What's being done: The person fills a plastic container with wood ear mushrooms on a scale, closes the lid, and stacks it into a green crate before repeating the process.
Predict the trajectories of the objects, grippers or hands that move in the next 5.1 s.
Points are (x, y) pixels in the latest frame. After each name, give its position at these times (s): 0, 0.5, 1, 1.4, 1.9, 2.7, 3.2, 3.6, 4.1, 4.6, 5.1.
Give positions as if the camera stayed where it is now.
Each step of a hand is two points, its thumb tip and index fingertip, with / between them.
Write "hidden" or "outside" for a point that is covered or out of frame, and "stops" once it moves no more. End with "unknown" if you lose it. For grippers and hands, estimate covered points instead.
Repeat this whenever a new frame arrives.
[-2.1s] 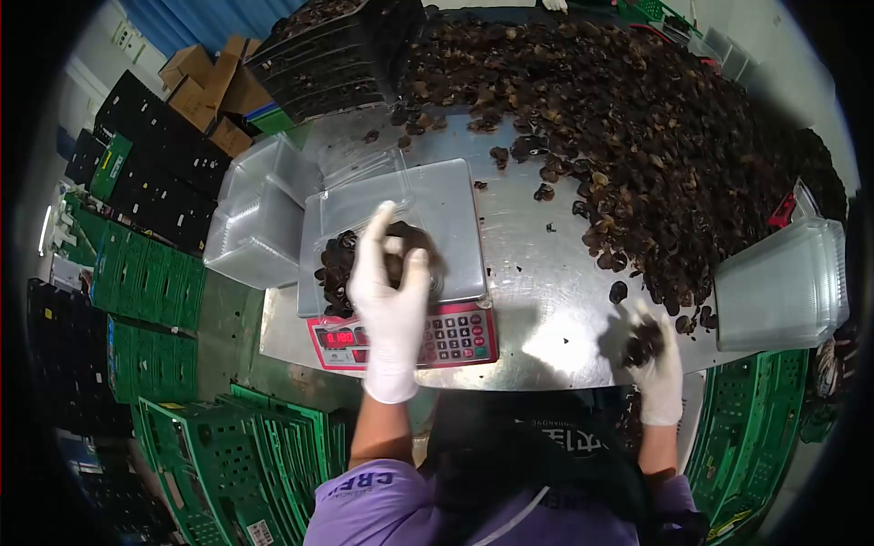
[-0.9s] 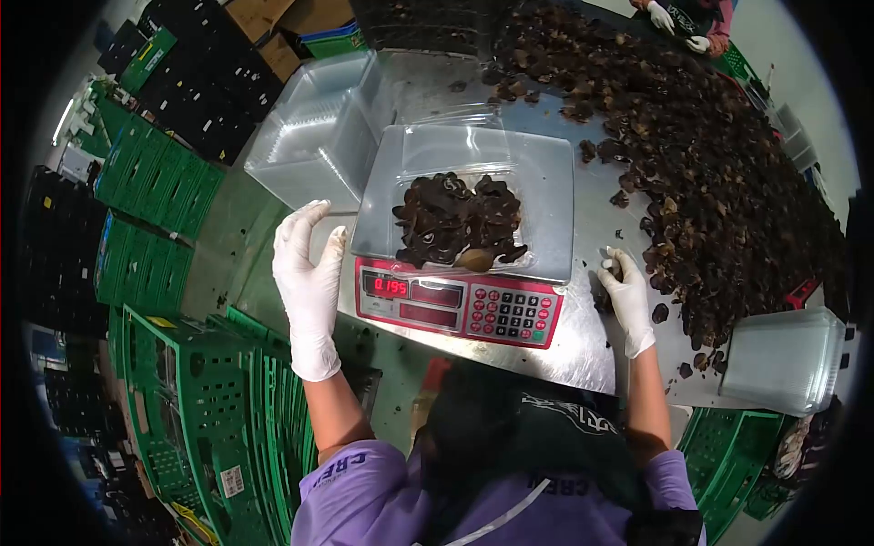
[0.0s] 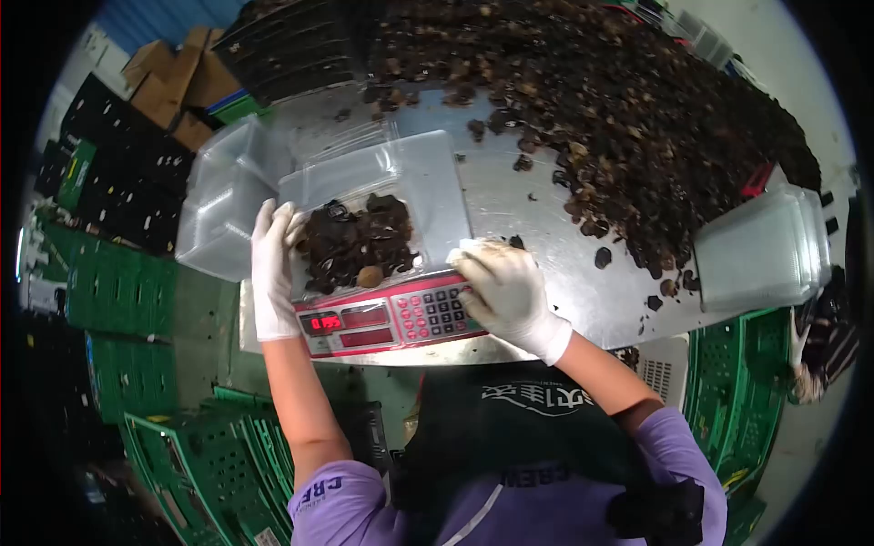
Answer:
clear plastic clamshell container: (355, 239) (354, 241) (354, 240) (359, 235) (262, 334) (205, 538) (204, 525) (202, 531) hidden hidden hidden
wood ear mushroom cluster: (515, 244) (515, 244) (515, 244) (515, 244) (515, 244) (515, 244) (515, 244) (515, 244) (515, 244) (515, 244) (555, 233)
left hand: (283, 206)/(281, 199) (219, 218)/(255, 195) (304, 300)/(294, 282) (309, 312)/(300, 277) (260, 410)/(237, 383) outside outside (163, 461)/(159, 459) (220, 226)/(224, 220) (212, 218)/(216, 230) (200, 239)/(199, 227)
right hand: (465, 297)/(455, 259) (428, 290)/(416, 233) (417, 253)/(413, 245) (432, 272)/(429, 246) (334, 336)/(328, 305) (345, 384)/(326, 372) (391, 346)/(376, 345) (426, 343)/(412, 342) (554, 329)/(545, 322) (552, 286)/(553, 267) (567, 241)/(551, 235)

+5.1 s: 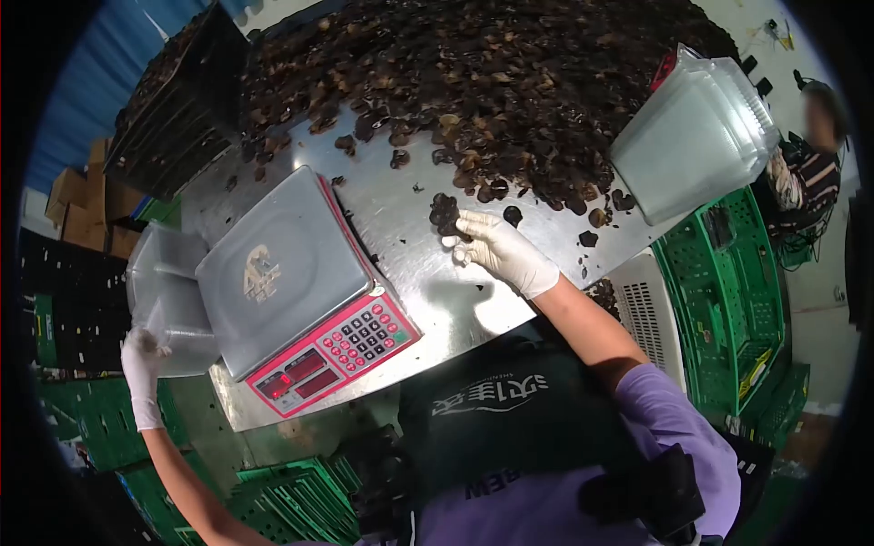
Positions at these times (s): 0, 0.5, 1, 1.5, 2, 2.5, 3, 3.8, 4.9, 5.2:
clear plastic clamshell container: (178, 328) (181, 282) (268, 271) stops
wood ear mushroom cluster: (445, 216) (483, 213) (487, 235) (538, 247) hidden hidden hidden hidden hidden hidden
handful of wood ear mushrooms: hidden hidden hidden hidden hidden hidden (501, 191) (496, 189) (501, 224) (488, 194)
handful of wood ear mushrooms: hidden hidden hidden hidden hidden hidden hidden (543, 203) (563, 210) (531, 230)
left hand: (155, 351)/(149, 341) (204, 319)/(202, 307) (446, 289)/(429, 246) (513, 236)/(517, 227) (592, 304)/(599, 278) (558, 255)/(554, 247) (523, 216)/(511, 211) (503, 194)/(496, 183) (511, 227)/(498, 224) (493, 198)/(491, 184)
right hand: (458, 220)/(442, 220) (495, 216)/(470, 218) (497, 253)/(492, 230) (553, 269)/(546, 239) (657, 317)/(658, 298) (600, 218)/(608, 213) (566, 177)/(574, 165) (542, 216)/(549, 193) (545, 215)/(547, 207) (524, 238)/(528, 220)

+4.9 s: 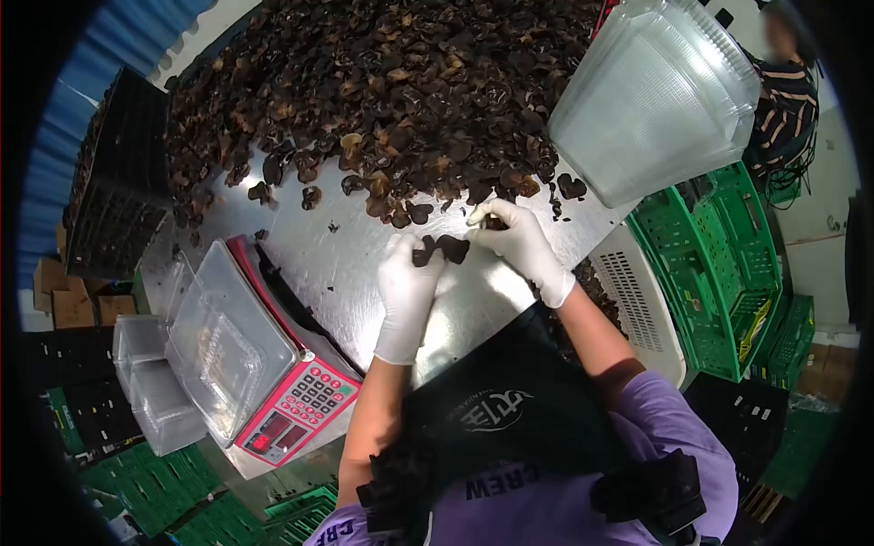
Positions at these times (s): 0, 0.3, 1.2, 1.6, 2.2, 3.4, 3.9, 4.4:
handful of wood ear mushrooms: (425, 251) (402, 222) (200, 396) (213, 385) stops
handful of wood ear mushrooms: (492, 222) (462, 248) (189, 384) hidden hidden hidden hidden hidden
dark wood ear mushroom pieces: hidden hidden hidden hidden (521, 218) (521, 218) (476, 258) (477, 249)
handful of wood ear mushrooms: hidden hidden hidden hidden (455, 244) (441, 244) (423, 259) (388, 236)
left hand: (436, 252)/(420, 253) (408, 225)/(401, 212) (206, 382)/(194, 385) (260, 366)/(226, 347) (458, 259)/(431, 219) (435, 259)/(431, 237) (430, 256)/(424, 247) (386, 247)/(382, 246)
right hand: (471, 234)/(472, 222) (455, 259)/(458, 237) (210, 412)/(182, 358) (398, 233)/(390, 206) (614, 304)/(613, 293) (572, 194)/(569, 179) (484, 262)/(485, 227) (494, 239)/(495, 227)

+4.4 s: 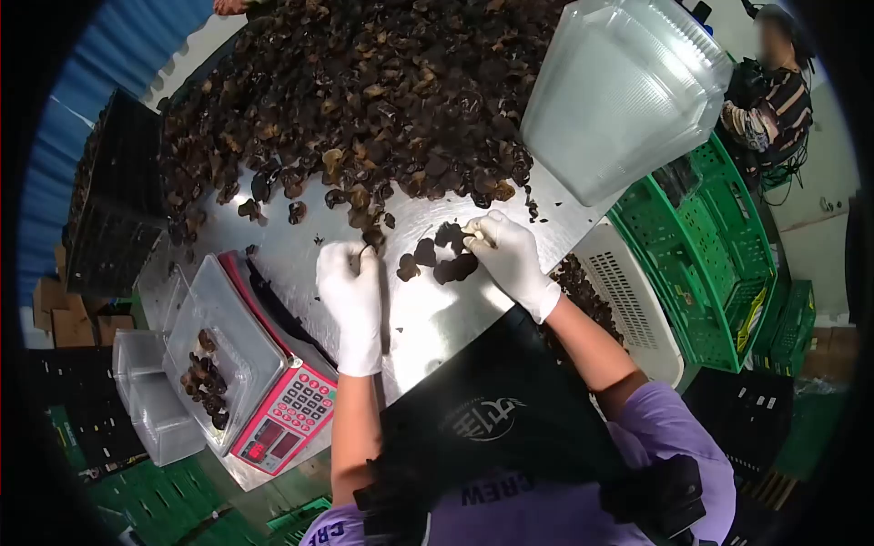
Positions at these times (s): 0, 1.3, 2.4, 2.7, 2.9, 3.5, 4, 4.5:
dark wood ear mushroom pieces: (455, 254) (502, 231) hidden hidden hidden hidden hidden hidden
handful of wood ear mushrooms: (369, 246) (447, 268) (378, 306) (188, 419) (214, 402) (214, 402) (214, 402) hidden
handful of wood ear mushrooms: hidden hidden hidden hidden hidden hidden (344, 208) (324, 261)
left hand: (367, 255)/(362, 254) (496, 295)/(489, 263) (360, 306)/(370, 289) (185, 404)/(165, 399) (208, 409)/(181, 401) (395, 323)/(362, 291) (343, 214)/(337, 205) (301, 254)/(311, 238)
right hand: (470, 242)/(470, 231) (513, 227)/(509, 226) (386, 329)/(380, 310) (355, 216)/(353, 161) (359, 142)/(372, 100) (450, 275)/(425, 242) (471, 244)/(472, 205) (364, 183)/(367, 169)

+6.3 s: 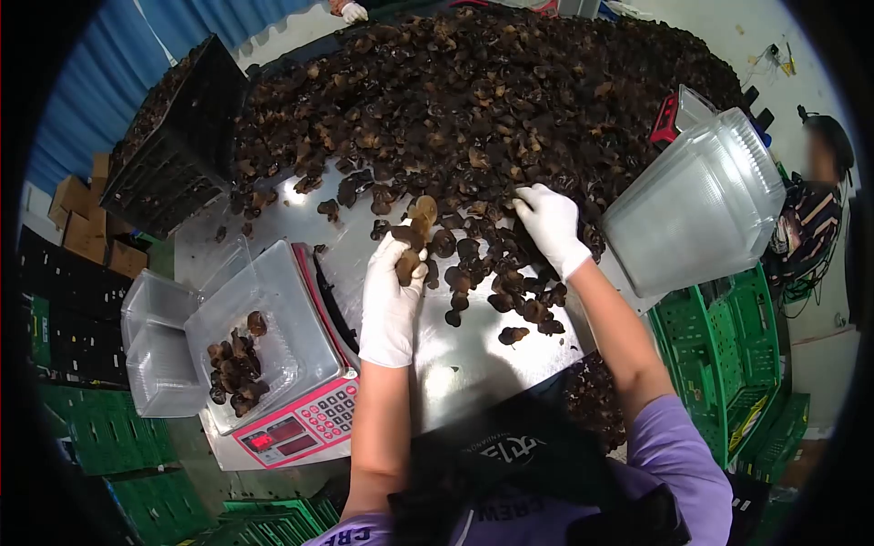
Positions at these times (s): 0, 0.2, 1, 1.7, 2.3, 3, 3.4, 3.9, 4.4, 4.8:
handful of wood ear mushrooms: (414, 239) (404, 266) (242, 362) (254, 362) stops
handful of wood ear mushrooms: hidden hidden hidden hidden hidden (483, 212) (449, 218) (472, 192) (441, 222) (412, 295)
wood ear mushroom cluster: hidden hidden hidden hidden hidden hidden hidden hidden (476, 187) (503, 206)
left hand: (403, 242)/(404, 230) (393, 281)/(391, 258) (215, 371)/(208, 357) (461, 354)/(464, 339) (451, 263)/(457, 256) (485, 215)/(471, 212) (428, 218)/(436, 213) (477, 190)/(465, 176) (427, 208)/(427, 207) (395, 270)/(407, 252)
right hand: (519, 203)/(518, 196) (593, 300)/(597, 293) (210, 353)/(211, 338) (566, 339)/(560, 326) (532, 273)/(525, 258) (527, 205)/(521, 200) (478, 169)/(479, 159) (624, 324)/(628, 305) (485, 196)/(476, 178) (510, 219)/(500, 206)

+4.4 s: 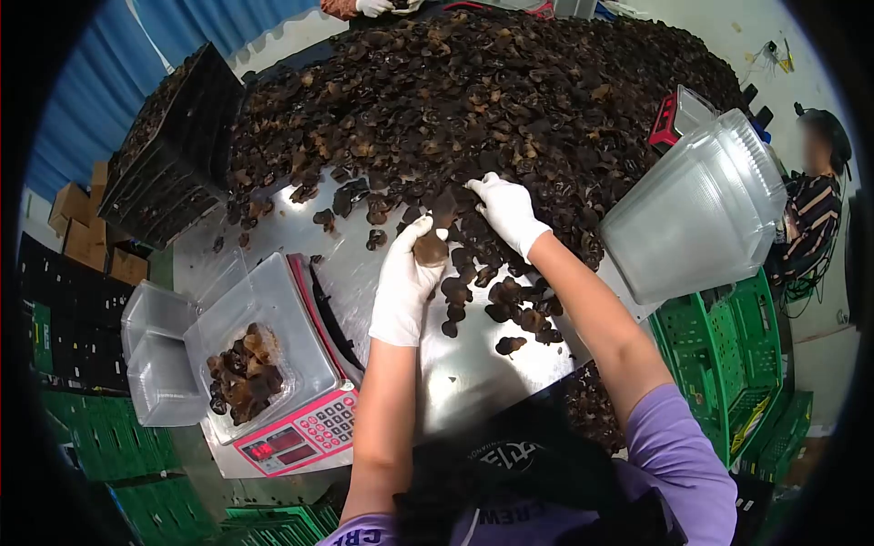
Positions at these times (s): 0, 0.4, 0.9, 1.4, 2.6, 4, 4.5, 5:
handful of wood ear mushrooms: (434, 235) (401, 315) (214, 408) (190, 436) stops
wood ear mushroom cluster: (471, 195) (499, 213) (283, 318) (245, 347) (256, 348) (251, 357) stops
left hand: (421, 219)/(422, 218) (387, 285)/(399, 267) (221, 380)/(213, 365) (210, 378)/(184, 351) (230, 362)/(224, 356) (227, 408)/(215, 395) (200, 425)/(189, 414) (410, 411)/(410, 393)
right hand: (480, 204)/(471, 186) (505, 229)/(494, 216) (284, 341)/(269, 331) (234, 361)/(233, 361) (248, 350)/(247, 350) (269, 408)/(250, 373) (432, 315)/(422, 303) (526, 319)/(524, 306)

